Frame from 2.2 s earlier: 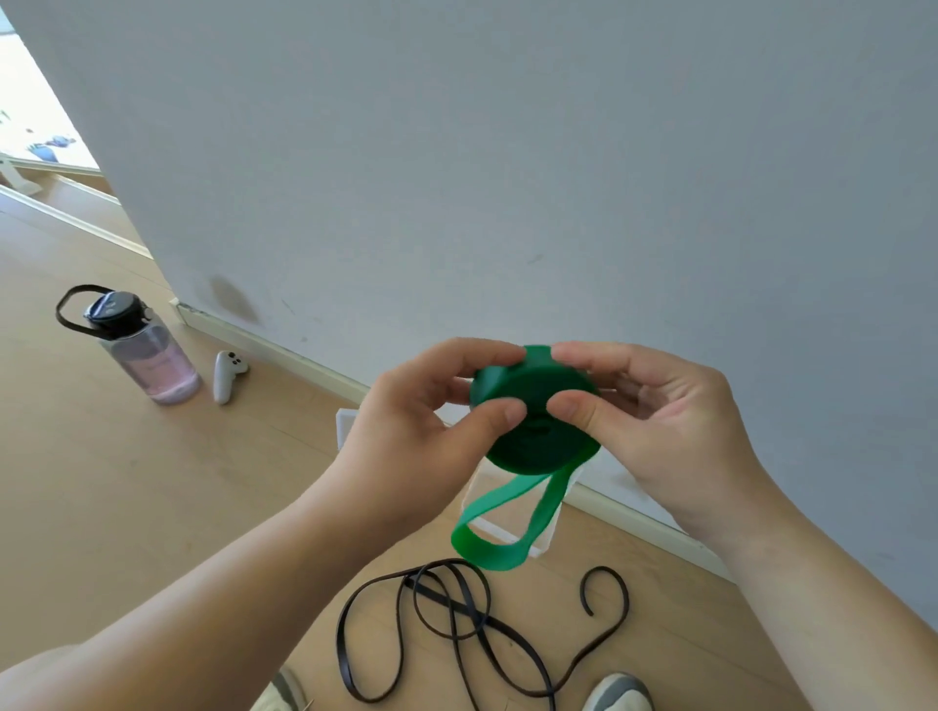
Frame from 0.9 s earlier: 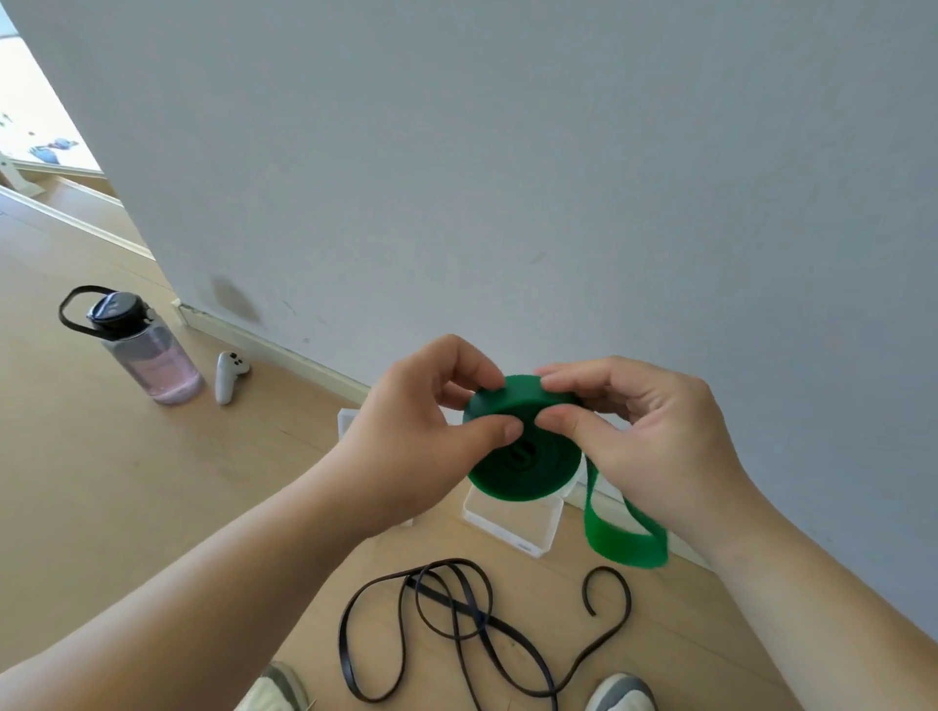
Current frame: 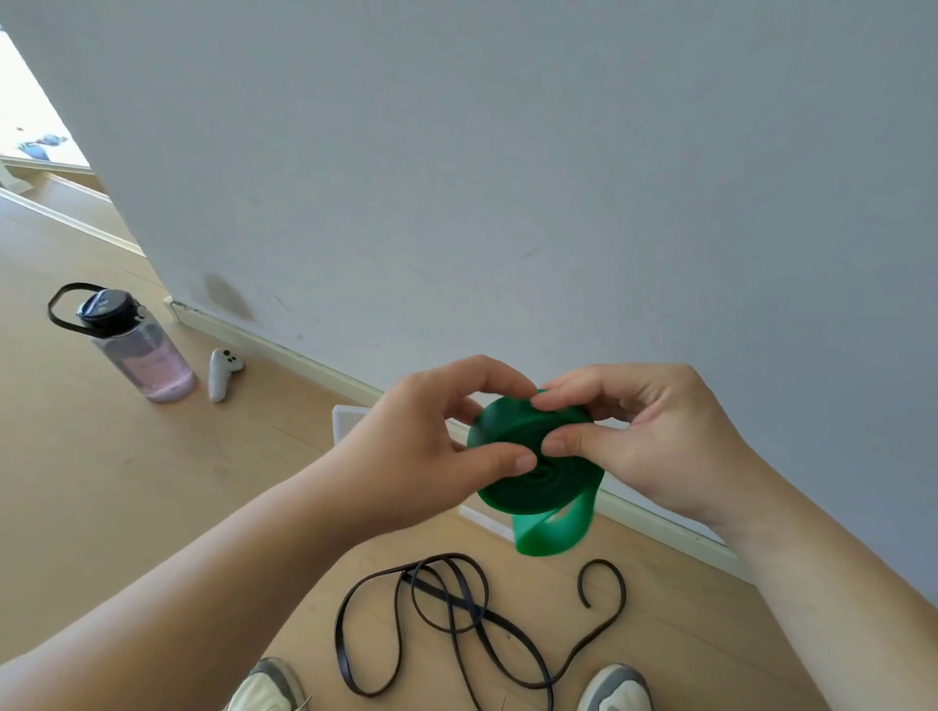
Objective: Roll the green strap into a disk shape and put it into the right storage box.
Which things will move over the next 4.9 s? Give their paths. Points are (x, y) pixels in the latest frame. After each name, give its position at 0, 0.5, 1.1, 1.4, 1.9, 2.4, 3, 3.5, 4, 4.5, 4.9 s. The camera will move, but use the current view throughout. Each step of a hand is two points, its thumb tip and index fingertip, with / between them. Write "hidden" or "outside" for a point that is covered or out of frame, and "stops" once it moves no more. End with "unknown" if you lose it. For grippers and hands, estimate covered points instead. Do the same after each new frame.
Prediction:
green strap: (536, 460) (534, 407) (535, 417) (541, 414) (530, 414) (549, 450) (554, 442) (533, 463) (528, 477) (513, 481) (507, 501)
left hand: (525, 454)/(533, 402) (498, 402)/(485, 363) (491, 392)/(509, 356) (502, 401)/(495, 377) (487, 388)/(497, 353) (516, 426)/(535, 374) (516, 408)/(524, 388) (499, 421)/(524, 401) (489, 448)/(515, 432) (482, 470)/(490, 449) (488, 498)/(490, 465)
right hand: (545, 448)/(536, 407) (576, 374)/(568, 344) (565, 391)/(569, 360) (575, 388)/(569, 368) (574, 389)/(565, 354) (556, 402)/(550, 381) (554, 405)/(552, 384) (543, 438)/(535, 391) (528, 448)/(521, 431) (525, 470)/(527, 464) (521, 485)/(520, 480)

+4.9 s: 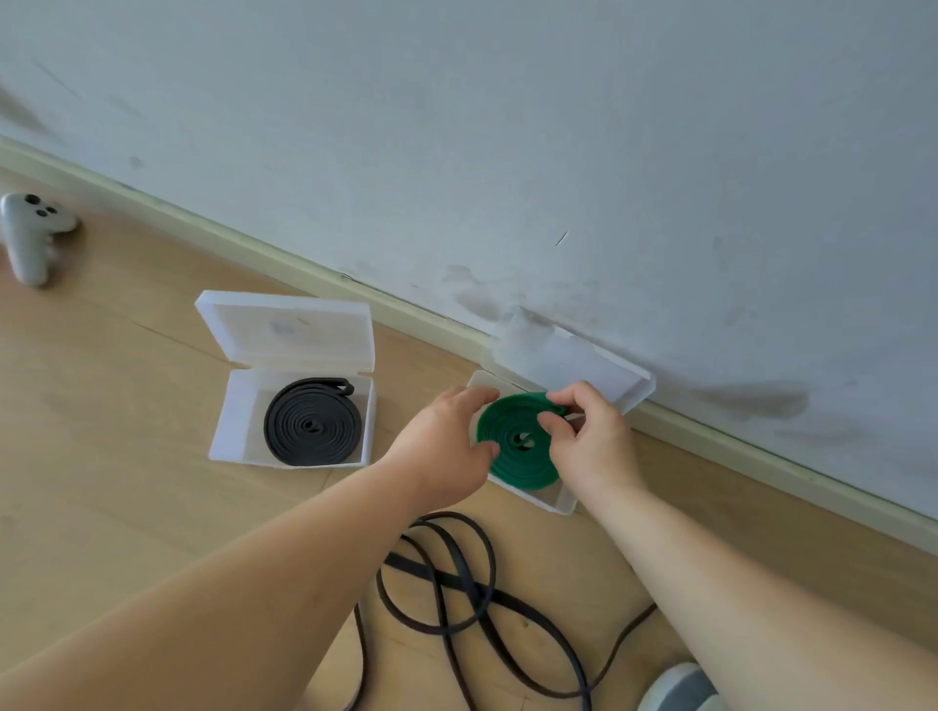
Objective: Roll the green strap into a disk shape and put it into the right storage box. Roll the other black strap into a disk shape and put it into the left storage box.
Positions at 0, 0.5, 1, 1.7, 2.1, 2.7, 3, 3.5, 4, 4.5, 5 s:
green strap: (523, 440) (519, 452) (524, 482) (531, 485) (533, 449) stops
thin black strap: (472, 591) (472, 591) (472, 591) (472, 591) (472, 591) (434, 586) (431, 590) (400, 651) hidden hidden hidden
clear plastic storage box: (545, 410) (545, 410) (545, 410) (553, 444) (543, 413) (541, 422) stops
left hand: (493, 441)/(494, 384) (483, 473)/(497, 403) (500, 493)/(523, 437) (503, 507)/(532, 460) (510, 469)/(513, 437) (342, 569)/(366, 531) (359, 546)/(372, 534) (382, 443)/(388, 431) unknown
right hand: (547, 415)/(546, 408) (543, 420)/(536, 411) (532, 486)/(547, 440) (526, 515)/(560, 441) (539, 470)/(553, 420) (448, 563)/(462, 519) (450, 542)/(462, 514) (391, 474)/(397, 458) unknown

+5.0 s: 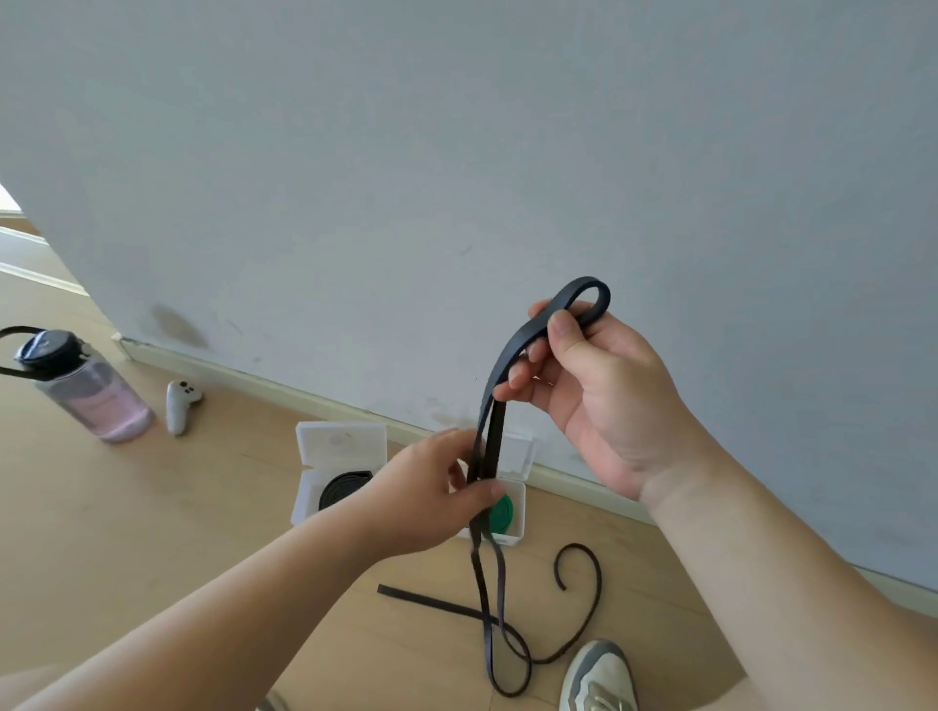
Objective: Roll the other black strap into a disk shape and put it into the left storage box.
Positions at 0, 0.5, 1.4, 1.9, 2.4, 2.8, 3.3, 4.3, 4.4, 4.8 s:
thin black strap: (490, 428) (479, 413) (481, 455) (491, 404) (498, 424) (504, 384) (484, 434) (493, 424) (487, 422) (488, 410)
left hand: (503, 478)/(499, 471) (478, 430)/(489, 389) (479, 500)/(488, 500) (493, 418)/(490, 396) (457, 481)/(476, 478) (475, 410)/(475, 371) (463, 491)/(499, 456) (495, 441)/(501, 420) (491, 437)/(496, 417) (437, 473)/(458, 461)
right hand: (546, 322)/(522, 322) (632, 371)/(614, 378) (542, 397)/(537, 387) (534, 432)/(562, 406) (556, 375)/(553, 369) (560, 437)/(569, 412) (516, 386)/(514, 381) (516, 421)/(507, 429) (507, 421)/(504, 421) (511, 408)/(503, 394)

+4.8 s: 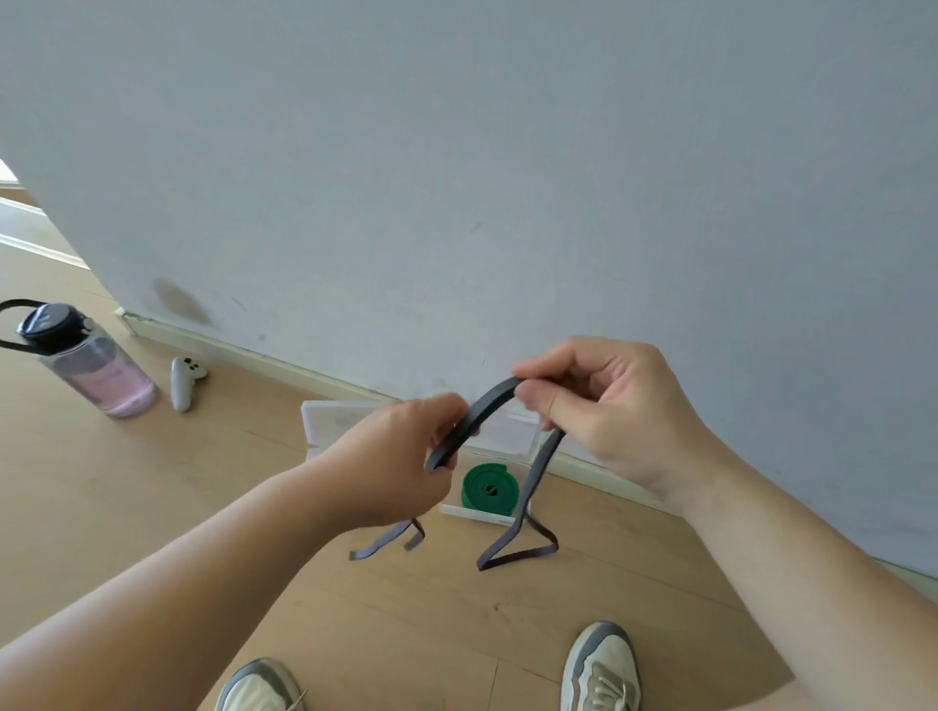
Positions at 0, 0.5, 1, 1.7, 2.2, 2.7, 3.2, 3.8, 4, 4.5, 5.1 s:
thin black strap: (501, 394) (545, 402) (536, 473) (517, 482) (540, 496) (536, 522) (461, 558) (468, 529) (466, 533) (459, 525) (462, 513)
left hand: (446, 458)/(469, 447) (486, 399)/(493, 365) (479, 440)/(509, 390) (511, 435)/(526, 409) (436, 417)/(463, 401) (456, 406)/(474, 383) (471, 417)/(491, 413) (433, 389)/(479, 355) (450, 390)/(490, 363) (455, 373)/(487, 362) (476, 384)/(471, 377)
right hand: (526, 392)/(518, 377) (568, 430)/(590, 399) (536, 404)/(529, 387) (511, 444)/(487, 409) (551, 420)/(542, 413) (534, 434)/(527, 421) (492, 447)/(480, 417) (497, 387)/(499, 368) (499, 383)/(497, 378) (490, 386)/(493, 372) (497, 390)/(489, 384)

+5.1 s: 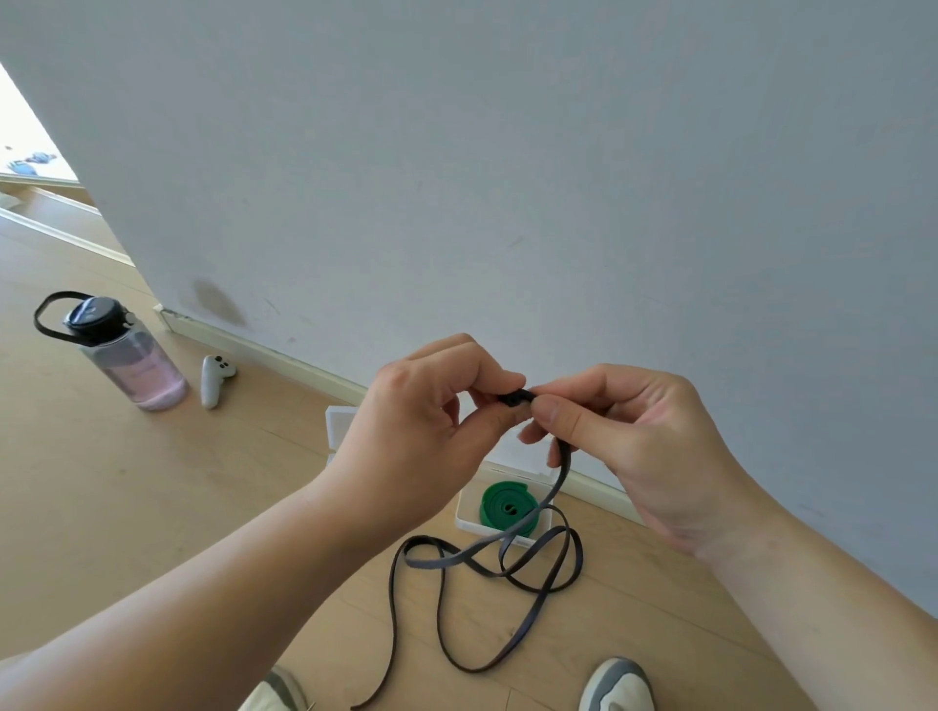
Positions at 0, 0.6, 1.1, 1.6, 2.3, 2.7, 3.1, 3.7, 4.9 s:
thin black strap: (501, 538) (497, 531) (504, 513) (505, 511) (503, 497) (494, 504) (488, 490) (507, 511) (533, 479)
left hand: (520, 403)/(516, 396) (529, 420)/(504, 407) (500, 382)/(497, 370) (512, 398)/(499, 397) (513, 382)/(488, 379) (510, 409)/(518, 381) (494, 379)/(506, 360) (501, 403)/(520, 380) (515, 401)/(512, 398)
right hand: (544, 410)/(534, 404) (526, 413)/(528, 403) (548, 397)/(533, 389) (538, 395)/(539, 386) (535, 392)/(533, 377) (542, 399)/(535, 398) (525, 394)/(537, 369) (535, 399)/(516, 394) (543, 390)/(538, 382)

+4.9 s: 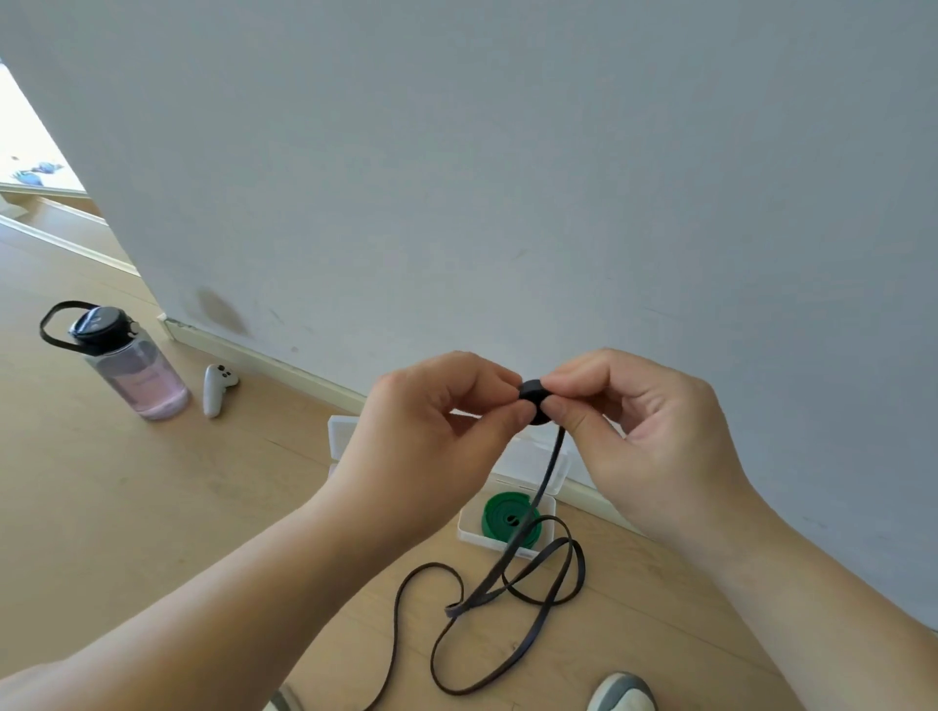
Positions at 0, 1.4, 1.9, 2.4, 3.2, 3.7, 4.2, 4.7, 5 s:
thin black strap: (539, 491) (522, 395) (521, 378) (542, 409) (532, 418) (531, 398) (525, 368) (534, 404) (542, 397)
left hand: (521, 413)/(518, 410) (512, 399)/(509, 365) (519, 394)/(493, 374) (519, 412)/(511, 367) (514, 423)/(524, 380) (514, 406)/(502, 390) (498, 384)/(498, 360) (507, 401)/(521, 361) (519, 407)/(509, 408)
right hand: (548, 402)/(544, 394) (545, 394)/(542, 368) (540, 403)/(551, 372) (567, 393)/(536, 395) (552, 402)/(522, 398) (560, 394)/(538, 372) (550, 395)/(558, 362) (553, 390)/(546, 365) (566, 388)/(544, 366)

